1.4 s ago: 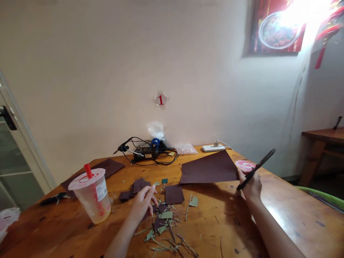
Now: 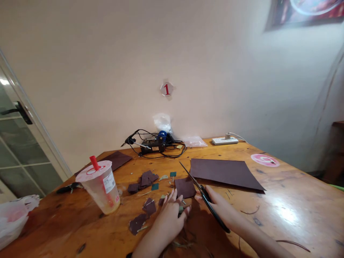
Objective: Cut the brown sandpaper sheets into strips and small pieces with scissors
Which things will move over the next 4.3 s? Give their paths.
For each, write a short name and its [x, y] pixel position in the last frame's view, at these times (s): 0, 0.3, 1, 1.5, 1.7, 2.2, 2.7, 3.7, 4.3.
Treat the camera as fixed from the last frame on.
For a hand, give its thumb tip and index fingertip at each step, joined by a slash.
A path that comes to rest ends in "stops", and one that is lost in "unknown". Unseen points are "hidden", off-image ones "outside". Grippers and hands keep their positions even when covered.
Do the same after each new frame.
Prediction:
black-handled scissors: [202, 191] [207, 189] [211, 183] [215, 187] [218, 187] [236, 186] [234, 184] [226, 180] [223, 182]
small brown sandpaper square: [185, 188] [194, 185] [192, 180] [193, 181] [191, 183] [194, 177] [193, 176] [191, 179] [191, 180]
left hand: [187, 208]/[182, 197] [193, 208]/[190, 197] [186, 190]/[182, 194] [192, 198]/[189, 201] [189, 195]/[187, 199] [184, 189]/[182, 198] [183, 188]/[182, 196] [183, 187]/[183, 196] [185, 190]/[184, 199]
right hand: [196, 196]/[199, 196] [198, 191]/[204, 193] [197, 190]/[207, 194] [196, 191]/[208, 202] [197, 191]/[209, 203] [211, 186]/[220, 197] [210, 185]/[219, 194] [206, 181]/[214, 193] [205, 181]/[215, 193]

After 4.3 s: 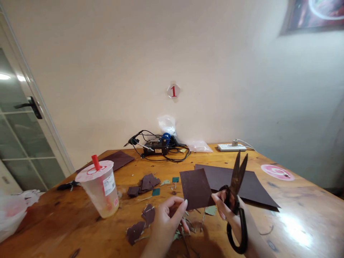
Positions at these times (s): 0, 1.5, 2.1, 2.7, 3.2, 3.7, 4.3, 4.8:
black-handled scissors: [234, 195] [219, 204] [209, 202] [205, 208] stops
small brown sandpaper square: [196, 188] [145, 181] [168, 165] [183, 174] stops
left hand: [190, 200]/[187, 210] [137, 182]/[137, 187] [162, 179]/[160, 180] [180, 190]/[176, 195] [180, 191]/[177, 197] stops
right hand: [212, 192]/[223, 206] [205, 205]/[213, 213] [201, 208]/[204, 218] [198, 222]/[193, 217] [198, 221]/[190, 215] [198, 221]/[192, 216] [198, 217]/[193, 219] [199, 217]/[192, 213]

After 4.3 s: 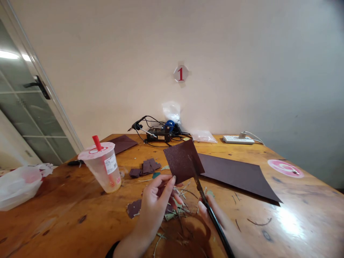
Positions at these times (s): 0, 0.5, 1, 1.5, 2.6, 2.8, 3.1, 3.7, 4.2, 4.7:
black-handled scissors: [202, 194] [203, 195] [203, 197] [203, 198] hidden hidden [198, 199] [198, 200] [198, 200] [199, 197]
small brown sandpaper square: [183, 161] [184, 161] [183, 161] [183, 162] [178, 166] [178, 167] [178, 167] [178, 167] [178, 167] [182, 171]
left hand: [177, 178]/[176, 183] [178, 177]/[177, 182] [178, 177]/[176, 182] [178, 177]/[177, 181] [174, 176]/[175, 194] [175, 178]/[175, 195] [175, 178]/[175, 196] [176, 179]/[174, 197] [175, 177]/[172, 196] [179, 182]/[176, 202]
right hand: [194, 203]/[189, 203] [195, 202]/[189, 198] [193, 201]/[194, 211] [196, 203]/[196, 212] unknown

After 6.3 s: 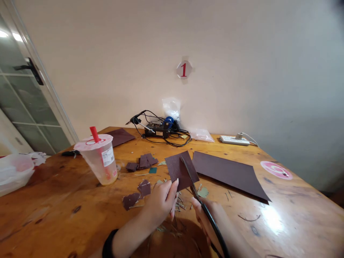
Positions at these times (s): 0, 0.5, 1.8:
small brown sandpaper square: [182, 171] [183, 172] [186, 176]
left hand: [179, 181]/[174, 202] [180, 183]/[175, 202] [183, 187]/[176, 207]
right hand: [188, 198]/[189, 218] [191, 197]/[195, 212] [191, 197]/[195, 216]

